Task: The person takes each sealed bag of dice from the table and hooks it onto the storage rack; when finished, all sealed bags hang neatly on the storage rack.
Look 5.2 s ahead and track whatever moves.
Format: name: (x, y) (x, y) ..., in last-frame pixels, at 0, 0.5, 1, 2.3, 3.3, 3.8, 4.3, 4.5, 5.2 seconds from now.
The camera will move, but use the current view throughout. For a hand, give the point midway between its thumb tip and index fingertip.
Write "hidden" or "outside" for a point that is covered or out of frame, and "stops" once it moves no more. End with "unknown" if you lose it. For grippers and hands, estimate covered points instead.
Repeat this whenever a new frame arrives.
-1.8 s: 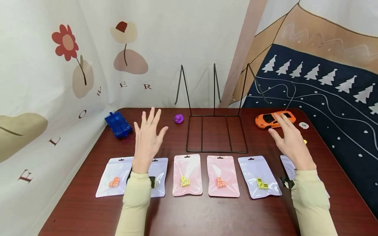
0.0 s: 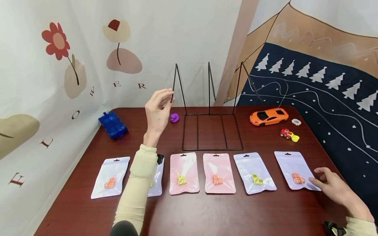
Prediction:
lavender bag with orange dice: (297, 170) (297, 170) (298, 170) (281, 137) (271, 128) (267, 127) (265, 124) (263, 123) (260, 116)

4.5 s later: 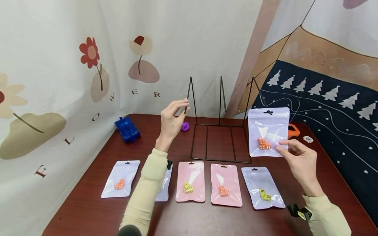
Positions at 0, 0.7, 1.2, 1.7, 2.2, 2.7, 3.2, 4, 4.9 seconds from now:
lavender bag with orange dice: (268, 132) (266, 126) (264, 120) (261, 115) (258, 110) (256, 106) (254, 101) (255, 98) (252, 96)
right hand: (274, 146) (272, 139) (269, 133) (266, 126) (262, 120) (259, 116) (256, 110) (257, 107) (272, 119)

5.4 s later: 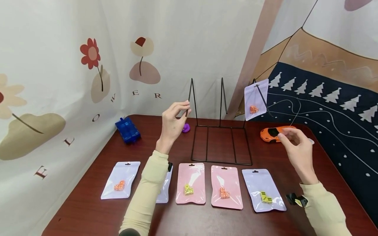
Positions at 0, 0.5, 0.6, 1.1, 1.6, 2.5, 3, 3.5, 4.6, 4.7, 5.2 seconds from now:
lavender bag with yellow dice: (263, 190) (263, 190) (263, 190) (263, 190) (263, 190) (263, 189) (263, 189) (261, 185) (261, 168) (261, 166) (266, 154)
right hand: (277, 133) (280, 147) (280, 151) (278, 172) (274, 185) (271, 192) (270, 197) (269, 191) (270, 175) (270, 174) (275, 162)

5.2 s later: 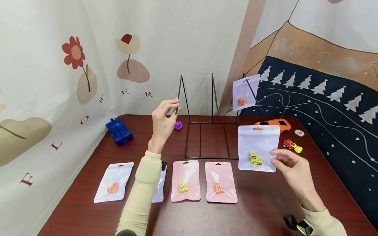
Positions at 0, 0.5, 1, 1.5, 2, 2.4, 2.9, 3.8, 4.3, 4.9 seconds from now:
lavender bag with yellow dice: (258, 148) (260, 140) (260, 132) (259, 131) (255, 126) (255, 122) (253, 117) (248, 108) (247, 103) (245, 100)
right hand: (266, 156) (268, 149) (267, 142) (265, 139) (263, 134) (262, 129) (260, 124) (254, 115) (253, 110) (250, 108)

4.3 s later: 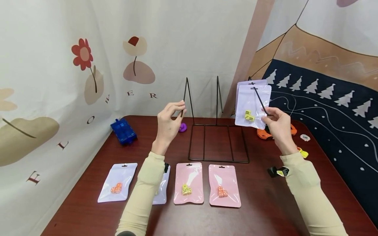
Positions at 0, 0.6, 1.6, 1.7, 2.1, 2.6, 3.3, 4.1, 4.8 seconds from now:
right hand: (259, 113) (256, 111) (252, 128) (251, 131) (246, 144) (235, 168) (231, 185) (229, 192) (230, 189)

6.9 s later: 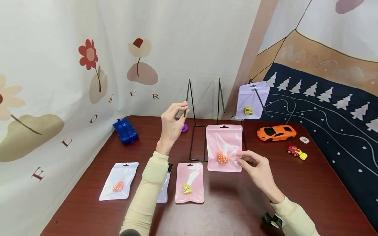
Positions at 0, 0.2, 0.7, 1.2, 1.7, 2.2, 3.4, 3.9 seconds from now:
pink bag with orange dice: (224, 148) (224, 146) (225, 139) (224, 134) (223, 133) (223, 129) (221, 115) (221, 109)
right hand: (232, 159) (232, 157) (233, 150) (232, 145) (231, 142) (230, 137) (228, 123) (227, 117)

